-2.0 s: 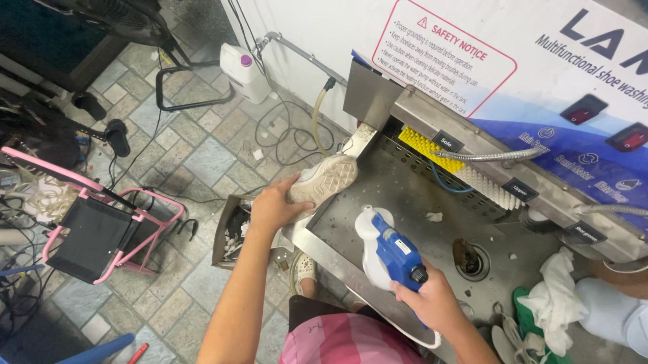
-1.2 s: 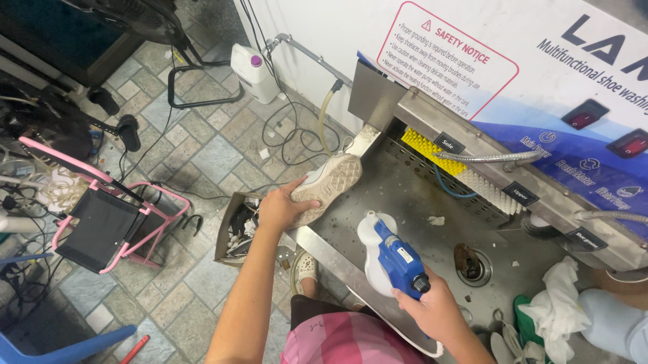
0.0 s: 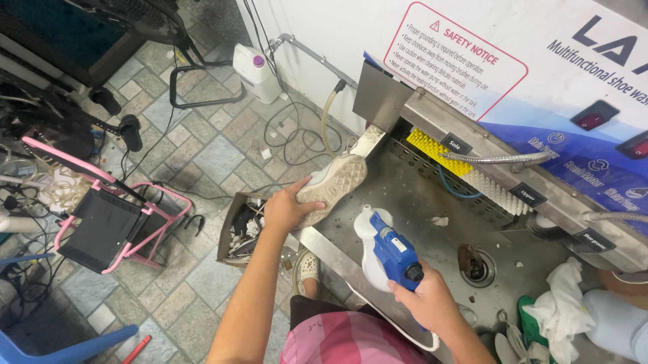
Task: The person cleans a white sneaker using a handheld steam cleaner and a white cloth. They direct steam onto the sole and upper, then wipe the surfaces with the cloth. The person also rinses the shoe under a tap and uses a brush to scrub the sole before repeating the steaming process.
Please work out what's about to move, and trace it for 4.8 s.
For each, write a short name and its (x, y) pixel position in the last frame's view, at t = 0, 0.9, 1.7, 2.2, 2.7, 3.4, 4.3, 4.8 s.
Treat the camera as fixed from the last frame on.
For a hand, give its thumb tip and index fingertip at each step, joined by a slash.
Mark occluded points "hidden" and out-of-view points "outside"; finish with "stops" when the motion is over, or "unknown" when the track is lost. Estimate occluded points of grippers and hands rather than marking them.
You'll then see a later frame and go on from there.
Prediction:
white sneaker: (332, 185) (332, 185) (333, 186) (333, 186) (333, 187) (334, 185) (311, 197) (329, 175)
blue and white handheld steam cleaner: (390, 253) (396, 247) (384, 256) (381, 256) (381, 257) (376, 254) (411, 270) (408, 261)
left hand: (325, 210)/(309, 178) (326, 210)/(309, 178) (325, 212)/(307, 178) (324, 213)/(306, 178) (322, 216)/(307, 179) (321, 217)/(307, 178) (339, 174)/(348, 187) (312, 197)/(305, 150)
right hand: (392, 284)/(395, 267) (394, 277)/(399, 270) (386, 286)/(388, 272) (383, 287)/(385, 266) (384, 288)/(386, 266) (381, 285)/(381, 263) (406, 301)/(410, 292) (401, 290)/(402, 281)

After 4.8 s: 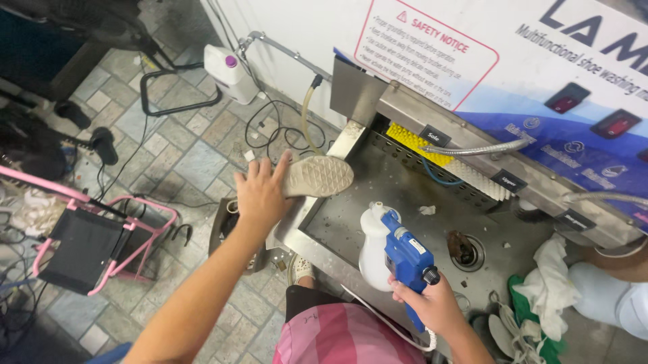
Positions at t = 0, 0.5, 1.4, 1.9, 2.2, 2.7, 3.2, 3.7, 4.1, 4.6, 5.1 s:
white sneaker: (312, 177) (297, 202) stops
blue and white handheld steam cleaner: (400, 255) (399, 262) (379, 254) (376, 254) (374, 254) (376, 257) (374, 254) (372, 254) (368, 253) (368, 258) (371, 259)
left hand: (297, 201)/(284, 153) (286, 227)/(269, 198) (288, 229)/(270, 195) stops
right hand: (396, 285)/(396, 276) (404, 295)/(407, 289) (379, 285)/(383, 282) (380, 285)/(382, 274) (377, 285)/(380, 275) (379, 286)/(382, 275) (378, 284)/(381, 274) (376, 284)/(379, 274) (373, 282)/(378, 275) (374, 286)/(377, 274) (376, 288)/(379, 277)

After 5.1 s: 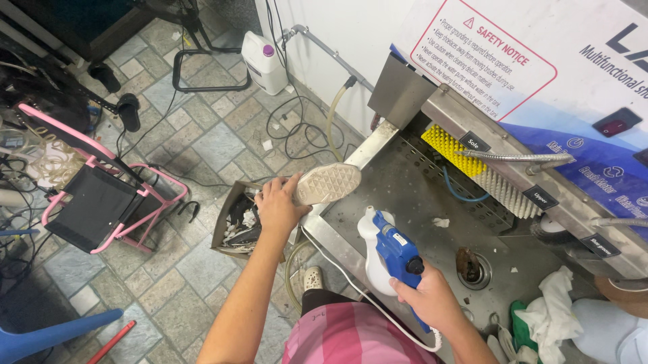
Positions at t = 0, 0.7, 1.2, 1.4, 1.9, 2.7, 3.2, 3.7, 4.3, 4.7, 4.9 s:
blue and white handheld steam cleaner: (391, 253) (381, 249) (379, 250) (379, 251) (379, 249) (380, 248) (379, 246) (378, 249) (379, 256) stops
right hand: (392, 281)/(396, 271) (383, 278)/(388, 270) (382, 279)/(386, 269) (383, 280)/(387, 268) (381, 279)/(385, 271) (380, 278)/(385, 268) (379, 277)/(382, 265) (379, 278)/(383, 267) (384, 286)/(388, 266) (385, 287)/(389, 277) (383, 287)/(388, 277)

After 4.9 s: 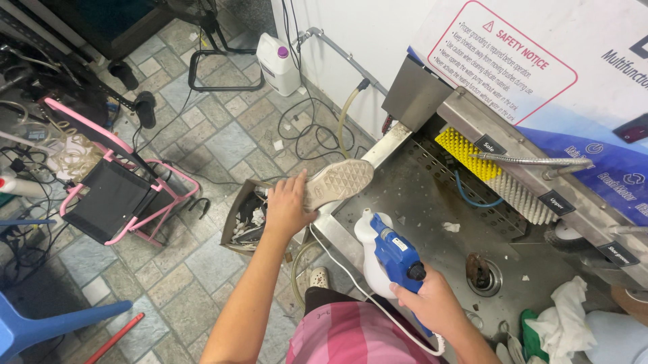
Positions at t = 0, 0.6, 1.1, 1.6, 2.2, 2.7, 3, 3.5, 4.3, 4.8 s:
blue and white handheld steam cleaner: (391, 256) (382, 253) (380, 252) (376, 254) (379, 249) (380, 249) (380, 248) (380, 248) (382, 246) (380, 252)
left hand: (314, 216)/(302, 169) (312, 217)/(301, 179) stops
right hand: (393, 287)/(398, 277) (386, 283)/(390, 264) (383, 283)/(388, 267) (380, 285)/(385, 267) (379, 281)/(383, 269) (380, 280)/(385, 270) (380, 279)/(384, 269) (380, 278)/(383, 272) (381, 277)/(385, 274) (383, 282)/(386, 271)

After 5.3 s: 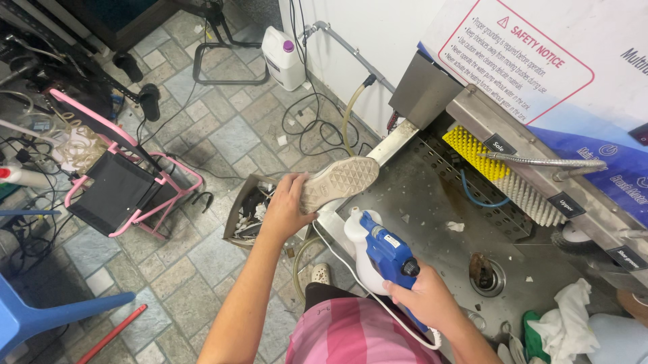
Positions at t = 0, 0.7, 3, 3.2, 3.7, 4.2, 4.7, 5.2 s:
white sneaker: (339, 182) (334, 178) (336, 202) (347, 204) (435, 240) (438, 221) (363, 206) (352, 196)
blue and white handheld steam cleaner: (382, 254) (405, 233) hidden hidden hidden hidden hidden hidden
small white sponge: hidden hidden outside outside outside (526, 352) (397, 205) (342, 199)
left hand: (315, 217)/(306, 175) (313, 211)/(301, 180) (323, 237)/(334, 207) (340, 239)/(346, 207) (410, 269)/(417, 235) (416, 256)/(410, 214) (362, 240)/(342, 202) (351, 237)/(325, 198)
right hand: (386, 284)/(391, 277) (403, 265)/(406, 259) unknown

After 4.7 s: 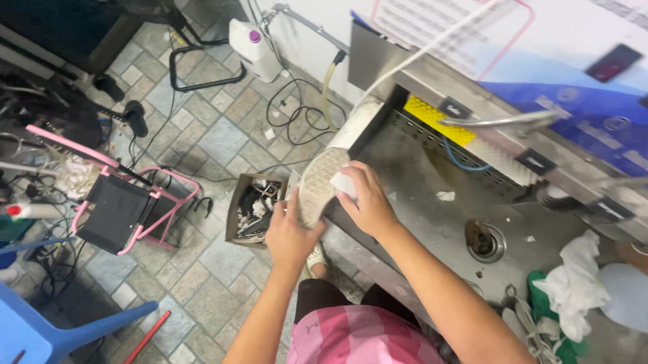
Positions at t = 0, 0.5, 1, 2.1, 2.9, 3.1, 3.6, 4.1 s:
white sneaker: (319, 186) (308, 177) (302, 175) (305, 174) (309, 170) (312, 168) (314, 175) (321, 171)
small white sponge: (343, 183) (290, 184) (299, 153) (314, 145) (312, 130) (285, 163) (314, 142) (295, 165)
left hand: (323, 222)/(295, 185) (312, 220)/(280, 184) (304, 214)/(278, 172) (306, 215)/(279, 173) (309, 214)/(281, 172) (312, 213)/(285, 176) (312, 215)/(291, 169) (313, 214)/(291, 171)
right hand: (344, 194)/(347, 173) (311, 185)/(304, 177) (312, 168)/(306, 160) (318, 166)/(318, 153) (310, 148)/(311, 142) (300, 165)/(298, 157) (319, 160)/(319, 151) (308, 171)/(307, 162)

